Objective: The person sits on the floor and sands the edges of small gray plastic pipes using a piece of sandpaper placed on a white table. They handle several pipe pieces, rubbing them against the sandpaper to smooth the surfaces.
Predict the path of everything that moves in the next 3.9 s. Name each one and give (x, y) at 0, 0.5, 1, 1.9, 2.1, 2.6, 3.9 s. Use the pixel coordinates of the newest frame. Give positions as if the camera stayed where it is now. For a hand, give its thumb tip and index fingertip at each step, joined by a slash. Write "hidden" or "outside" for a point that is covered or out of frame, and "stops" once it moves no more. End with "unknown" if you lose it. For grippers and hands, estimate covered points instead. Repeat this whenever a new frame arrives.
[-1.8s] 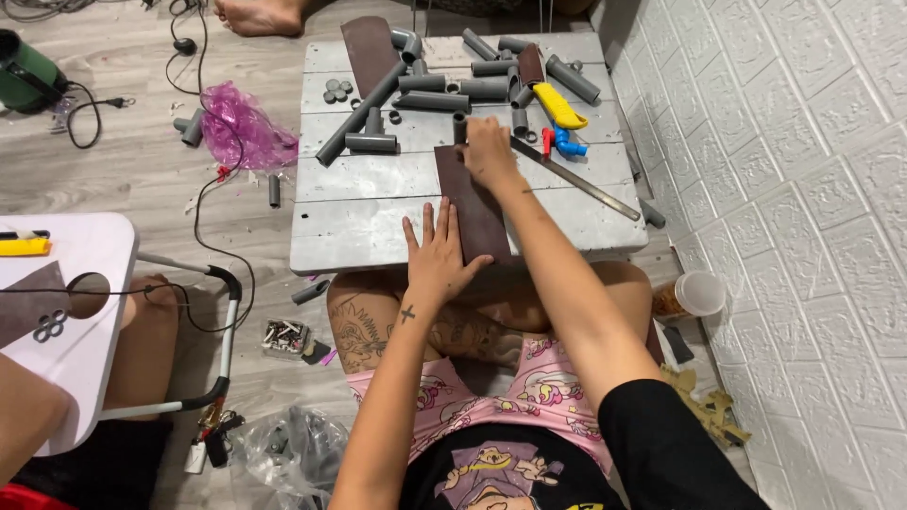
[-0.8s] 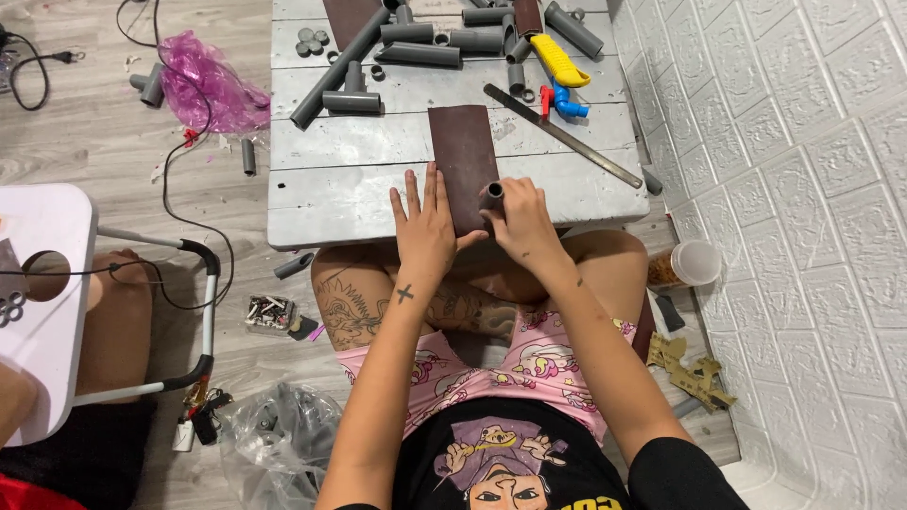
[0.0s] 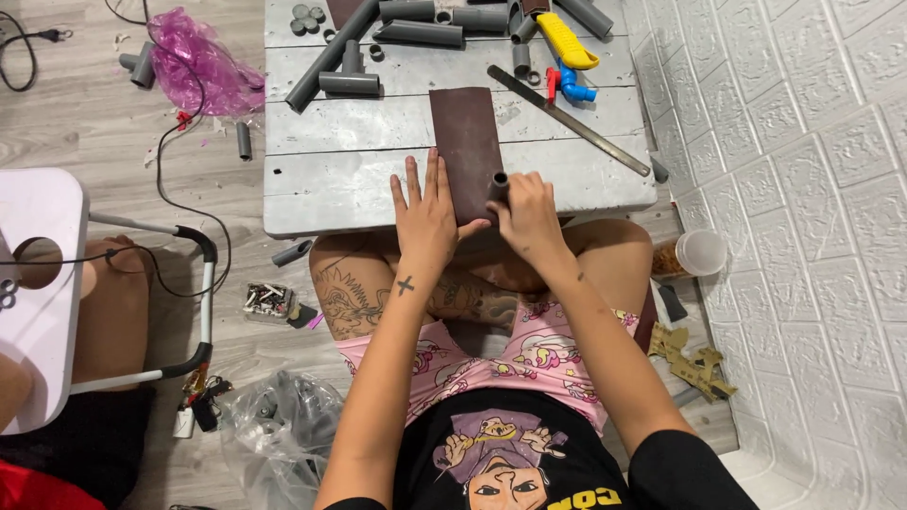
short gray plastic pipe: (499, 187) (504, 156) (481, 55) (478, 132) (472, 181) (479, 123) (488, 58)
right hand: (489, 204)/(498, 195) (500, 175)/(504, 162) (479, 72)/(488, 60) (486, 155)/(484, 134) (475, 203)/(472, 182) (484, 140)/(483, 118) (483, 83)/(495, 68)

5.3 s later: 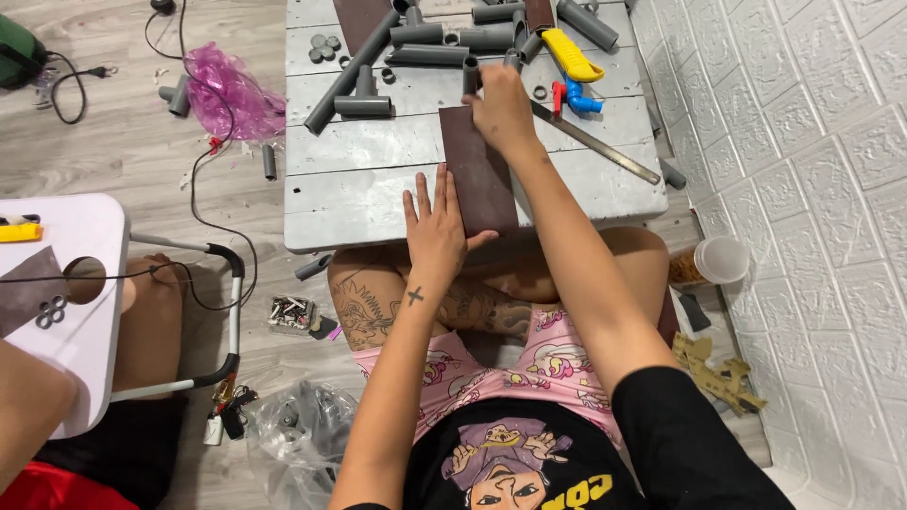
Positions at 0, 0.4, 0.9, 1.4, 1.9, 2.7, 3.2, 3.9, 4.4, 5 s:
short gray plastic pipe: (471, 76) (472, 174) (493, 177) (466, 104) (465, 107) (476, 135) (462, 102) (453, 102) (447, 105) (458, 64)
left hand: (499, 237)/(449, 174) (490, 241)/(450, 175) (498, 236)/(448, 171) (500, 235)/(449, 172) (502, 235)/(450, 171) (482, 207)/(455, 135) (467, 169)/(445, 82) (458, 163)/(434, 82) (458, 164)/(434, 87) (463, 139)/(439, 56)
right hand: (465, 100)/(475, 87) (472, 193)/(476, 177) (488, 194)/(493, 181) (460, 124)/(470, 108) (471, 124)/(473, 107) (489, 157)/(477, 136) (459, 110)/(452, 96) (451, 109)/(444, 96) (447, 113)/(440, 100) (454, 76)/(462, 26)

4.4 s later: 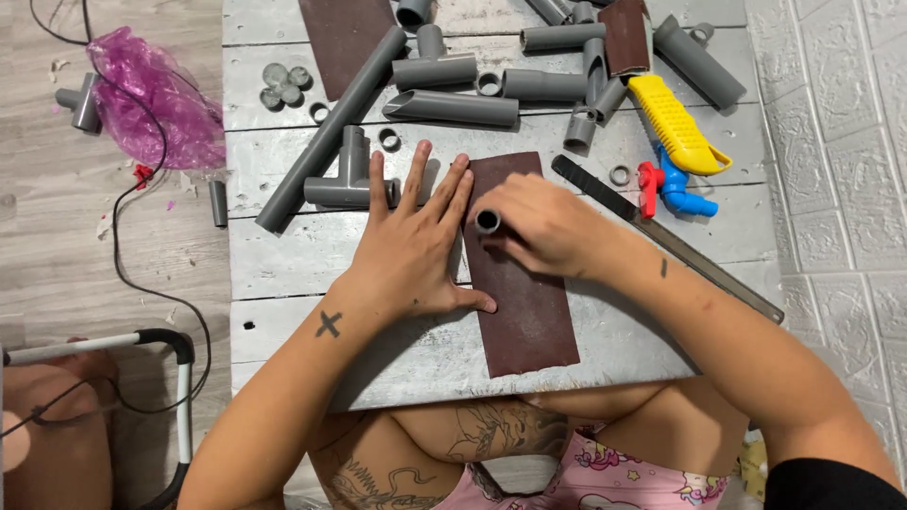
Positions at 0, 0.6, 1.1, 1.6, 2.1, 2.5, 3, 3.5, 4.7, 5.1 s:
short gray plastic pipe: (489, 224) (522, 197) (490, 277) (485, 288) (476, 224) (484, 93) (502, 139) (495, 147) (484, 143) (493, 159)
small folded brown sandpaper piece: (624, 37) (624, 37) (624, 37) (624, 37) (624, 37) (595, 18) (547, 129) (526, 123) (531, 126) (522, 130)
left hand: (501, 311)/(466, 174) (515, 292)/(481, 148) (523, 300)/(524, 249) (526, 301)/(520, 266) (499, 230)/(501, 208) (493, 90)/(522, 92) (510, 139)/(525, 146) (508, 135)/(520, 145) (499, 135)/(511, 150) (522, 157)/(512, 170)
right hand: (489, 236)/(478, 215) (514, 226)/(531, 119) (520, 241)/(482, 201) (561, 151)/(551, 123) (600, 89)/(608, 66) (601, 73)/(632, 48) (561, 160)/(543, 105) (559, 160)/(528, 105) (567, 151)/(542, 87) (555, 171)/(525, 114)

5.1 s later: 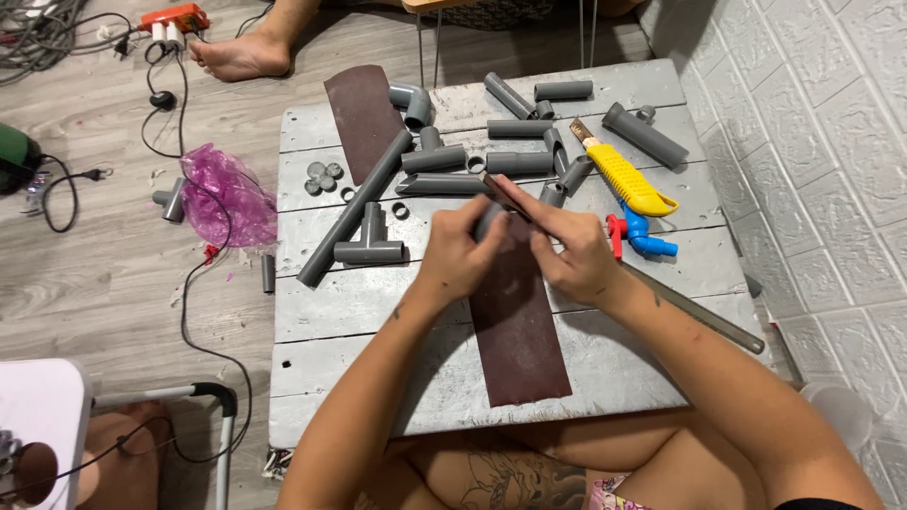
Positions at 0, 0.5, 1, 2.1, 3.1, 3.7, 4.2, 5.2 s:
left hand: (510, 218)/(504, 229) (518, 232)/(499, 246) (490, 201)/(499, 216) (503, 224)/(501, 227) (495, 212)/(491, 189) (503, 222)/(498, 197) stops
right hand: (535, 227)/(507, 185) (543, 219)/(502, 190) (534, 208)/(522, 178) (521, 233)/(503, 177) (514, 242)/(505, 171) (520, 239)/(508, 170) (517, 239)/(503, 170) (523, 228)/(506, 158)

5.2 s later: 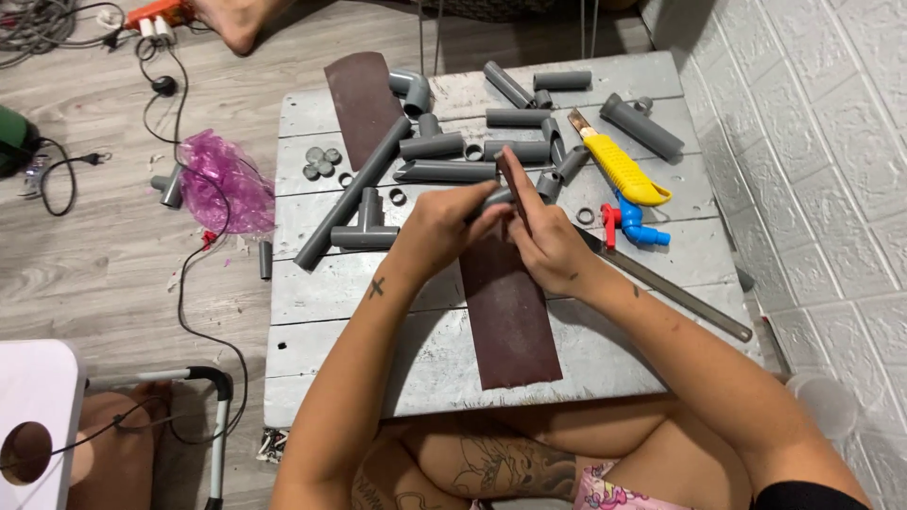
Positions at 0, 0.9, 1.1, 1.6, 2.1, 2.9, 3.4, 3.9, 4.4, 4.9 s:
left hand: (502, 210)/(496, 185) (507, 207)/(503, 185) (499, 196)/(495, 178) (498, 192)/(496, 180) (504, 200)/(511, 197) (499, 193)/(504, 191) (498, 195)/(494, 180) (501, 197)/(491, 174) (496, 197)/(491, 172) (498, 205)/(501, 180)

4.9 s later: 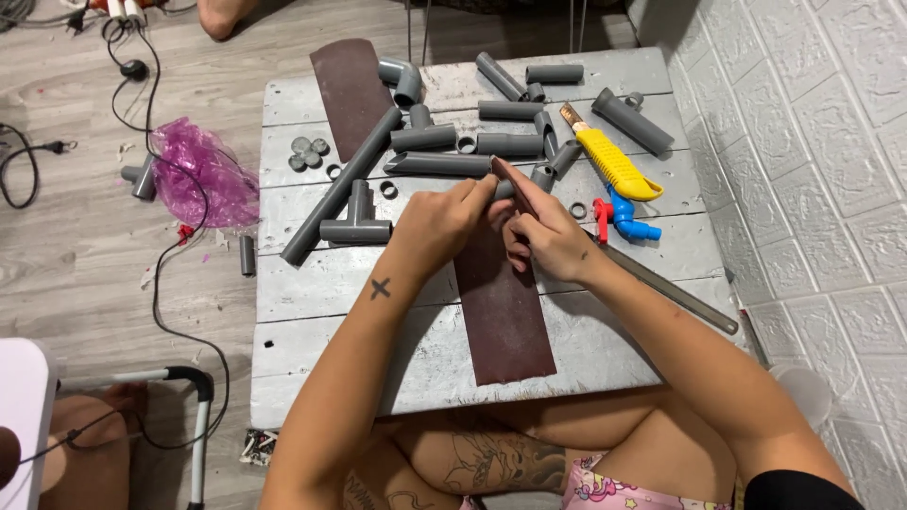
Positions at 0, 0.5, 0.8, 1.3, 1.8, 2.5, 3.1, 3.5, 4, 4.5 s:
short gray plastic pipe: (497, 190) (479, 179) (493, 193) (469, 191) (467, 194) (460, 189) (463, 195) (465, 197) (450, 190) (455, 190)
left hand: (492, 199)/(495, 174) (489, 181)/(486, 167) (495, 188)/(498, 188) (488, 194)/(486, 183) (483, 197)/(480, 190) (473, 189)/(480, 184) (477, 199)/(483, 195) (480, 200)/(483, 195) (465, 190)/(473, 188) (467, 192)/(478, 193)
right hand: (518, 225)/(494, 157) (526, 209)/(509, 139) (518, 212)/(505, 143) (505, 225)/(493, 154) (504, 231)/(487, 154) (516, 218)/(493, 144) (513, 225)/(477, 155) (515, 232)/(480, 159) (515, 232)/(474, 160) (498, 207)/(483, 147)

